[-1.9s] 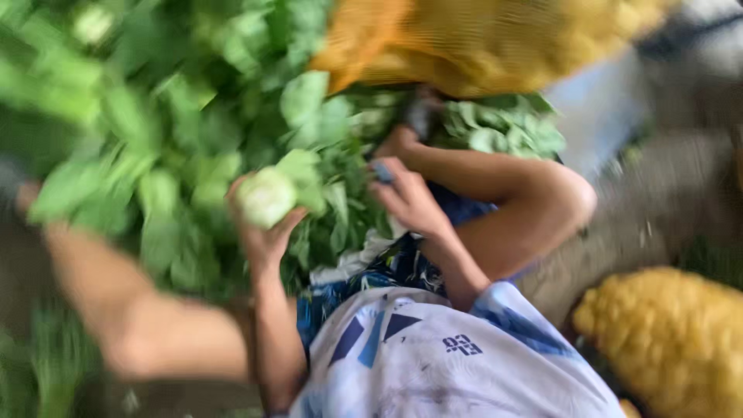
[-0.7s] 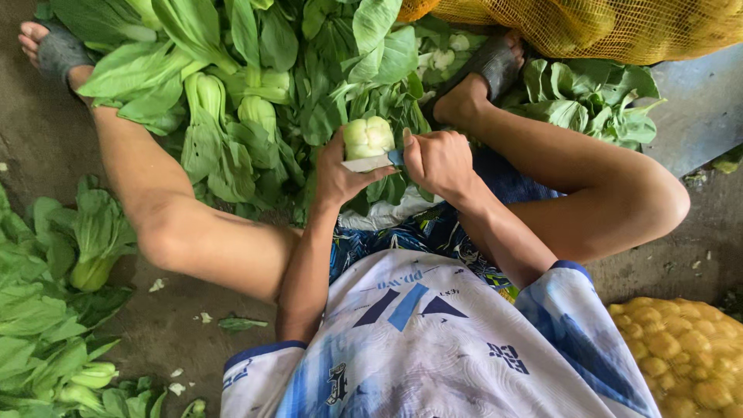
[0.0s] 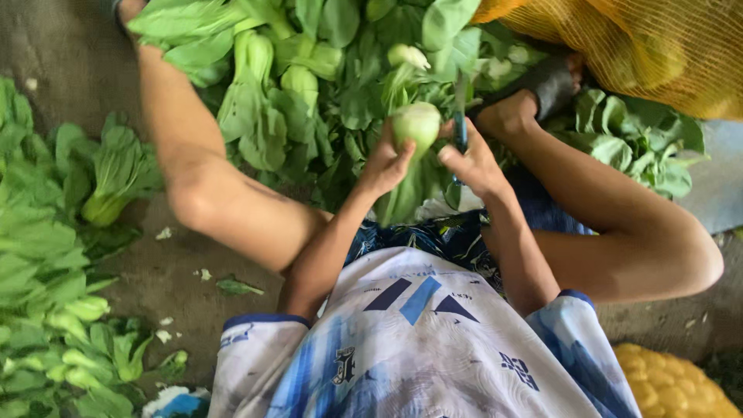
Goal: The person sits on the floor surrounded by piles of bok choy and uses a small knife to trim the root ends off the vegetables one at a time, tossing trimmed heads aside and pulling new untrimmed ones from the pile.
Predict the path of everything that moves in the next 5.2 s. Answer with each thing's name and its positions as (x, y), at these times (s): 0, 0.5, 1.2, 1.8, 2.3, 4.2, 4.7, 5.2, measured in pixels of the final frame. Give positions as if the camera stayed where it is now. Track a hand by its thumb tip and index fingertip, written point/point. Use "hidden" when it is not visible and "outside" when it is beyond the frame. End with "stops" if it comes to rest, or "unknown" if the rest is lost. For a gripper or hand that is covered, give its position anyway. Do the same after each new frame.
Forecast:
small knife with blue handle: (460, 120) (529, 79) (462, 142) (421, 148) (439, 140) (463, 20) (554, 98) (483, 113)
bok choy head: (414, 132) (482, 143) (445, 169) (429, 174) (436, 154) (414, 85) (254, 40) hidden
bok choy head: (300, 89) (301, 78) (388, 112) (407, 122) (409, 130) (376, 95) (176, 31) hidden
left hand: (414, 142)/(413, 112) (326, 76)/(265, 48) (397, 145)/(392, 85) (424, 160)/(401, 99) (425, 166)/(408, 112) outside (259, 49)/(243, 18) unknown
right hand: (447, 144)/(445, 130) (531, 149)/(486, 106) (428, 193)/(459, 145) (423, 186)/(443, 149) (426, 159)/(454, 124) (438, 69)/(440, 37) (571, 53)/(562, 70) (485, 93)/(477, 98)

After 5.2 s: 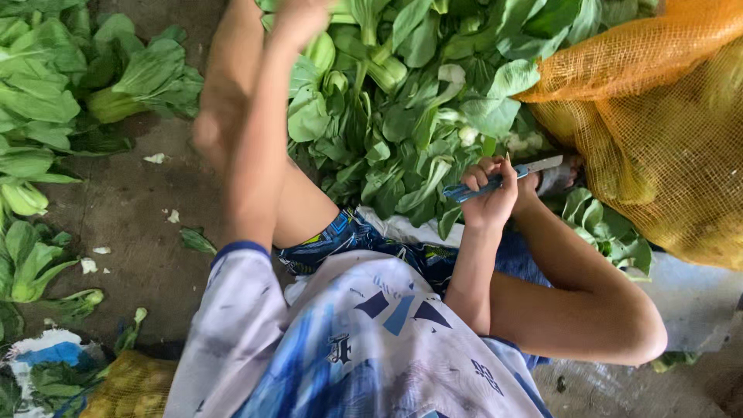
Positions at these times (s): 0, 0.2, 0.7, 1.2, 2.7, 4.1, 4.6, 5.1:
small knife with blue handle: (504, 178) (512, 199) (481, 205) (490, 210) (467, 192) (602, 191) (593, 202) (477, 193)
bok choy head: (317, 53) (328, 65) (358, 94) (426, 161) (460, 171) (536, 211) (518, 218) (458, 217)
bok choy head: (383, 70) (383, 70) (383, 70) (383, 70) (383, 70) (383, 70) (385, 92) (449, 132)
right hand: (510, 163)/(503, 164) (514, 184)/(511, 189) (477, 195)/(467, 191) (479, 218)/(479, 206) (501, 198)/(487, 211) (581, 226)/(563, 185) (528, 242)/(543, 196) (443, 230)/(485, 195)

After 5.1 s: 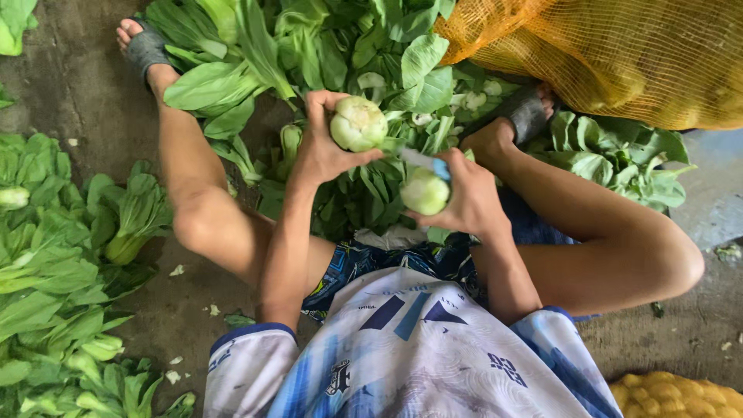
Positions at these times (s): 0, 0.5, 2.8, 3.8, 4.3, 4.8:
small knife with blue handle: (427, 163) (401, 169) (487, 110) (406, 166) (404, 173) (444, 166)
bok choy head: (425, 193) (409, 197) hidden hidden hidden hidden
bok choy head: (358, 124) (384, 151) hidden hidden hidden hidden
small bok choy head: (290, 143) (290, 143) (290, 143) (392, 152) (399, 159) (396, 173)
left hand: (381, 154)/(342, 96) (403, 186)/(382, 130) unknown
right hand: (414, 213)/(436, 160) (400, 211)/(417, 165) (474, 119)/(460, 123) (417, 166)/(431, 179) (410, 175)/(433, 181) (432, 172)/(435, 173)

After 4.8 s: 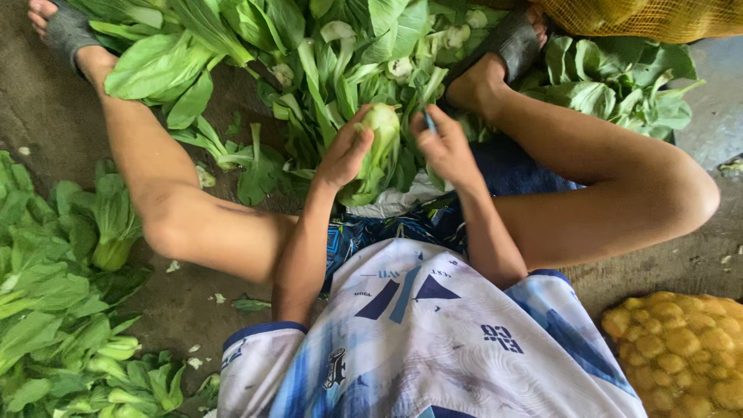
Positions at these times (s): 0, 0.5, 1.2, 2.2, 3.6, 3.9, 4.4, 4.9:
small knife with blue handle: (430, 121) (451, 90) (545, 40) (485, 73) (418, 93) (434, 87) (412, 95) (443, 65)
small bok choy head: (378, 137) (365, 109) (460, 74) (448, 119) (409, 129) (420, 123) (398, 126) (415, 97)
small bok choy head: (218, 149) (218, 149) (184, 128) (320, 95) (357, 107) (334, 93) (376, 106) (400, 85)
left hand: (372, 132)/(384, 107) (351, 99)/(370, 84) (199, 105)/(178, 115) (344, 106)/(323, 90) (357, 110)/(356, 93) (335, 94)/(331, 80) (377, 112)/(374, 99) (330, 87)/(305, 70)
right hand: (418, 129)/(421, 129) (412, 117)/(432, 99) (519, 67)/(493, 50) (438, 128)/(446, 95) (403, 142)/(390, 115) (411, 135)/(403, 112) (386, 138)/(392, 96) (415, 104)/(411, 67)

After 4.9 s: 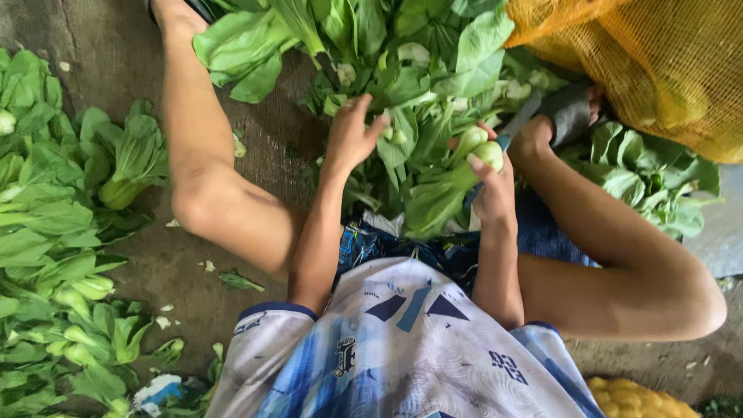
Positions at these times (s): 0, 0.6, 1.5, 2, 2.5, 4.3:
small knife with blue handle: (509, 132) (502, 129) (489, 144) (457, 166) (443, 172) (491, 150)
small bok choy head: (483, 160) (477, 156) (465, 171) (445, 188) (440, 195) hidden
small bok choy head: (469, 143) (465, 138) (460, 147) (440, 165) hidden hidden
slender bok choy head: hidden hidden outside (403, 153) (399, 176) hidden
left hand: (391, 114)/(373, 91) (355, 23)/outside outside (407, 147)/(417, 131) (415, 167)/(420, 164) unknown
right hand: (473, 160)/(476, 123) (463, 158)/(472, 122) (444, 178)/(472, 125) (431, 199)/(454, 141) (427, 207)/(446, 151) (485, 146)/(480, 138)

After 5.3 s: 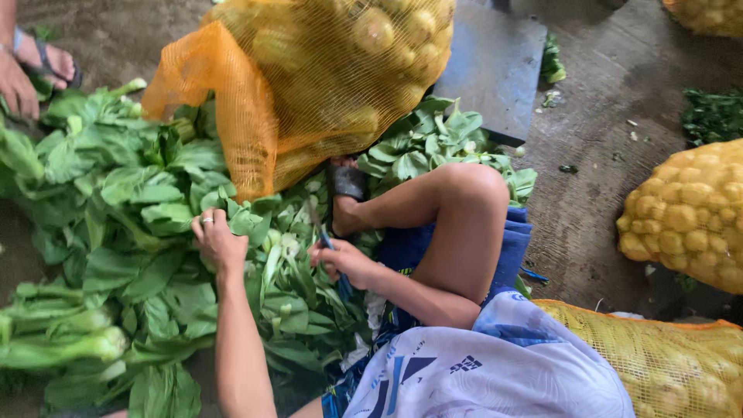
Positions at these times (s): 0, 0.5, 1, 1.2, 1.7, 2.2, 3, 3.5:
small knife with blue handle: (325, 242) (330, 216) (323, 238) (315, 237) (312, 240) (291, 275) (304, 271) (310, 236)
large bok choy head: hidden (306, 266) (309, 259) (300, 265) (278, 283) (253, 289) (271, 289) (275, 294)
bunch of leafy bok choy: (180, 215) (221, 282) stops
left hand: (243, 227)/(224, 213) (367, 322)/(373, 310) (289, 298)/(289, 295) (287, 285)/(277, 283) (315, 303)/(268, 268) (289, 296)/(234, 287) (299, 300)/(250, 287) (302, 307)/(265, 285)
right hand: (316, 255)/(313, 254) (314, 231)/(319, 226) (320, 267)/(332, 246) (315, 269)/(321, 259) (317, 291)/(303, 266) (296, 269)/(310, 260) (306, 252)/(326, 258) (316, 235)/(319, 244)

